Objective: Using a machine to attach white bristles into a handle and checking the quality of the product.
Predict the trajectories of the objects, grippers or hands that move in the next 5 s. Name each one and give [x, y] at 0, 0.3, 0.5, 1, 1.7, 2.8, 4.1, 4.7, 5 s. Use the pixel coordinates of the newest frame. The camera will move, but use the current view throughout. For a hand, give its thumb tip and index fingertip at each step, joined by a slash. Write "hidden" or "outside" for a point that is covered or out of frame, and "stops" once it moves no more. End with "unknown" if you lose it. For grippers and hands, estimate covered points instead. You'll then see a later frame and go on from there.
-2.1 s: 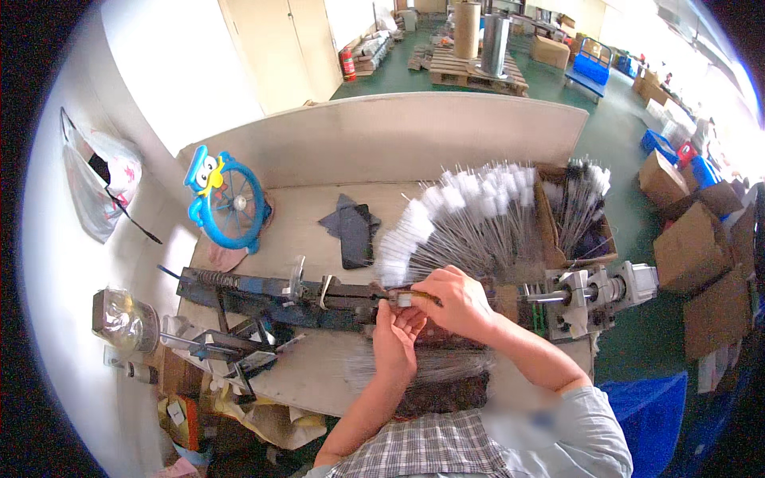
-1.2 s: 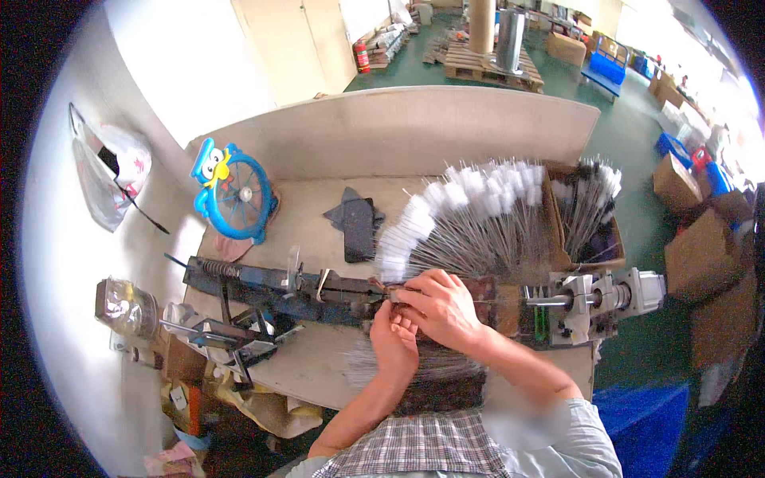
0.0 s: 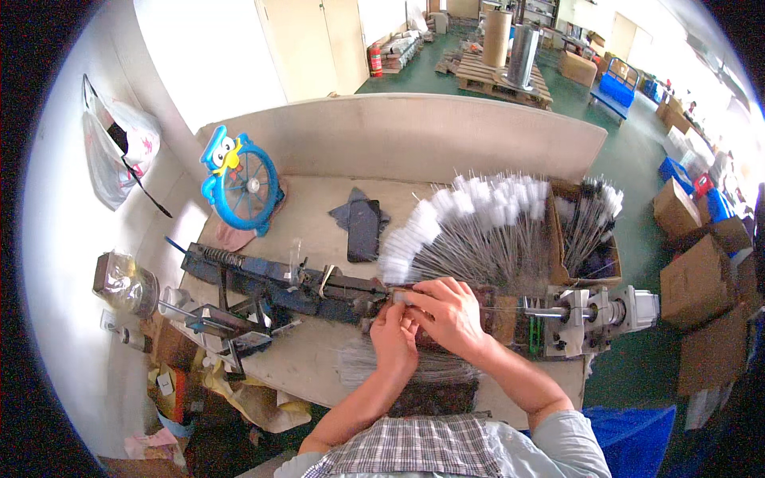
round white bristle bundle: hidden hidden hidden hidden hidden hidden hidden [203, 386] [230, 413]
left hand: [398, 304]/[400, 302] [395, 305]/[398, 304] [404, 306]/[402, 303] [374, 301]/[403, 296] [296, 355]/[296, 350] [214, 375]/[214, 372] [249, 345]/[245, 345] [209, 384]/[199, 387] [237, 414]/[225, 408]
right hand: [415, 312]/[412, 296] [413, 311]/[412, 295] [419, 311]/[418, 295] [443, 316]/[445, 309] [424, 376]/[420, 366] [346, 411]/[350, 404] [361, 419]/[365, 416] [334, 417]/[349, 417] [313, 381]/[319, 383]

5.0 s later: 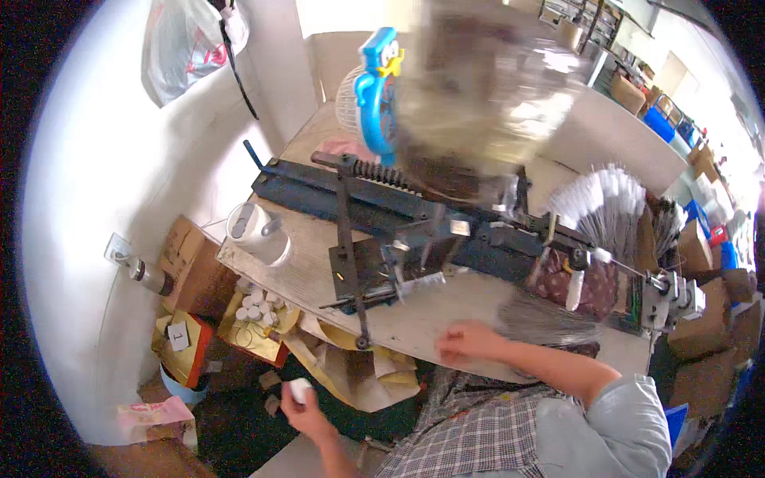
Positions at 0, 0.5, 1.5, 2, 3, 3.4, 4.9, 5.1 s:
round white bristle bundle: [300, 390] [447, 350] hidden hidden [444, 343] hidden [492, 349] [498, 347]
left hand: [309, 391]/[288, 383] [453, 356]/[434, 337] [441, 330]/[425, 313] [456, 336]/[439, 311] [460, 343]/[433, 314] [448, 338]/[431, 314] [479, 337]/[475, 347] [492, 336]/[486, 349]
right hand: [438, 347]/[437, 350] [477, 313]/[471, 300] [486, 321]/[483, 312] [494, 318]/[488, 303] [495, 332]/[491, 328] [500, 346]/[498, 339] [507, 371]/[499, 358] [506, 370]/[498, 361]

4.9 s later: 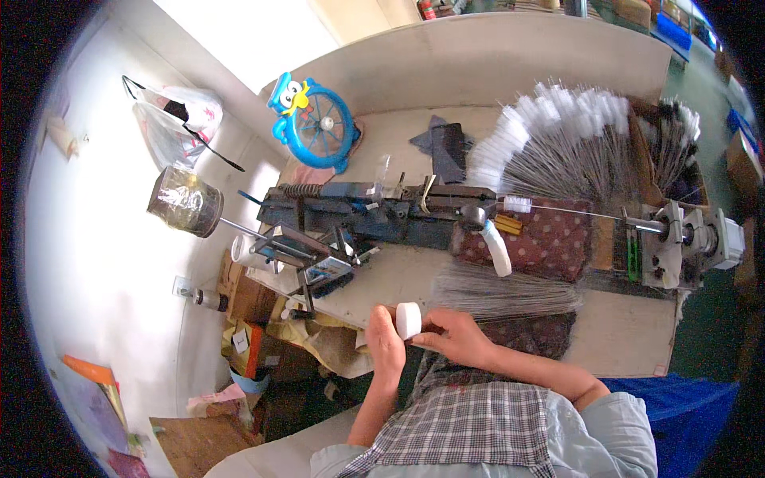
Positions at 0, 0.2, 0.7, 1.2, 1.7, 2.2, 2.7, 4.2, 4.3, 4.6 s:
round white bristle bundle: [409, 319] [414, 317] [413, 319] [414, 324] [411, 333] [404, 330] [405, 331] [419, 330] stops
left hand: [387, 307]/[397, 317] [398, 306]/[402, 319] [398, 308]/[404, 297] [400, 331]/[407, 309] [402, 329]/[411, 321] [395, 321]/[398, 327] [394, 320]/[395, 335] [406, 320]/[408, 332] [407, 321]/[410, 330] [417, 331]/[412, 311]
right hand: [415, 341]/[418, 328] [417, 340]/[420, 331] [422, 333]/[420, 339] [428, 319]/[428, 337] [426, 318]/[424, 337] [414, 352]/[418, 348] [420, 350]/[416, 347] [433, 348]/[442, 343] [434, 348]/[442, 342] [440, 343]/[444, 345]

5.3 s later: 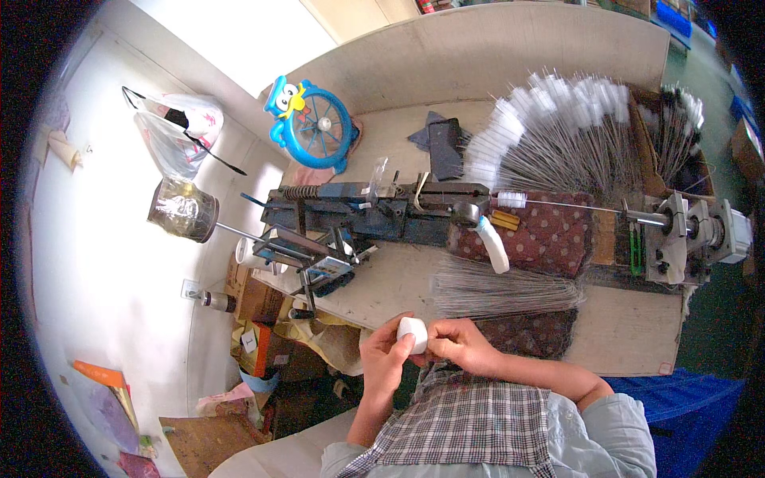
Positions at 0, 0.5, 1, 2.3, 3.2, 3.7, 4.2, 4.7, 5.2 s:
round white bristle bundle: [412, 335] [413, 337] [412, 336] [415, 337] [398, 342] stops
left hand: [409, 335]/[409, 317] [419, 341]/[405, 316] [421, 342]/[405, 316] [427, 345]/[409, 318] [381, 332]/[397, 319] [373, 325]/[395, 328] [373, 323]/[399, 331] [378, 321]/[395, 332] [374, 324]/[393, 325]
right hand: [430, 344]/[430, 355] [432, 348]/[433, 347] [432, 350]/[436, 346] [434, 348]/[445, 347] [413, 343]/[407, 326] [412, 339]/[407, 335] [412, 339]/[405, 334] [411, 345]/[403, 336] [414, 342]/[412, 340]

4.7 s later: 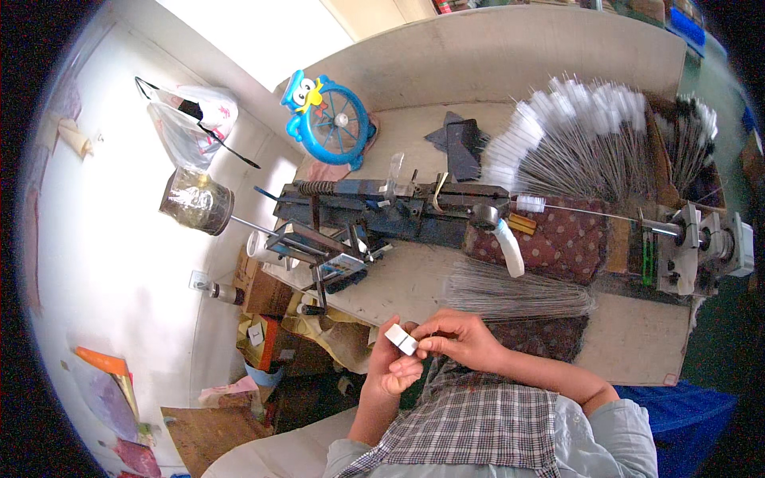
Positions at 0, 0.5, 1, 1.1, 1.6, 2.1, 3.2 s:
left hand: [390, 320]/[408, 332] [386, 323]/[405, 325] [394, 322]/[412, 320] [393, 321]/[411, 320] [390, 317]/[412, 320] [398, 327]/[412, 321] [422, 340]/[418, 329]
right hand: [424, 346]/[416, 336] [426, 343]/[424, 340] [428, 334]/[426, 340] [427, 336]/[424, 340] [423, 345]/[419, 345] [427, 350]/[428, 354] [436, 355]/[440, 349]

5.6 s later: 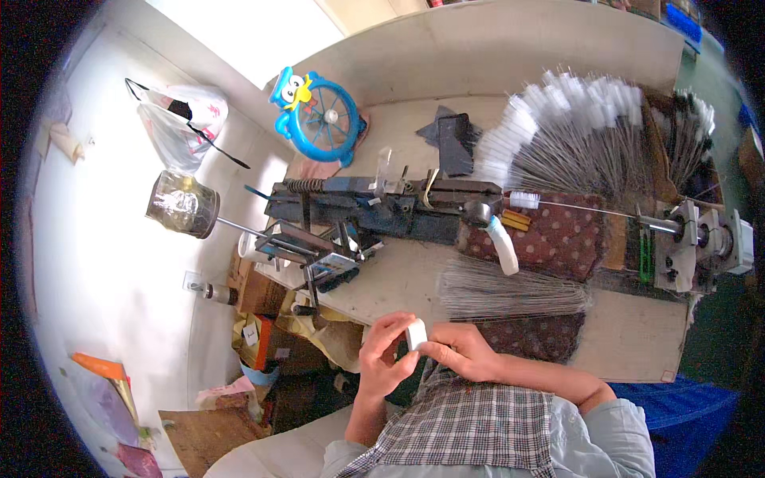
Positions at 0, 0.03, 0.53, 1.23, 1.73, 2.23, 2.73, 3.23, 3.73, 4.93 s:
round white bristle bundle: [416, 335] [416, 334] [418, 332] [408, 340] [403, 340] [403, 345] [400, 347] [397, 343] [402, 344] [409, 345]
left hand: [418, 353]/[410, 319] [418, 353]/[411, 319] [416, 349]/[407, 315] [395, 349]/[401, 318] [392, 345]/[395, 319] [383, 344]/[394, 323] [373, 334]/[394, 326] [373, 325]/[397, 327] [400, 335]/[403, 330] [395, 324]/[409, 330]
right hand: [427, 348]/[434, 351] [427, 348]/[434, 351] [429, 349]/[432, 350] [427, 332]/[419, 324] [422, 341]/[415, 332] [419, 341]/[414, 340] [419, 336]/[412, 343] [419, 345]/[415, 346] [419, 348]/[418, 349] [428, 349]/[427, 343]

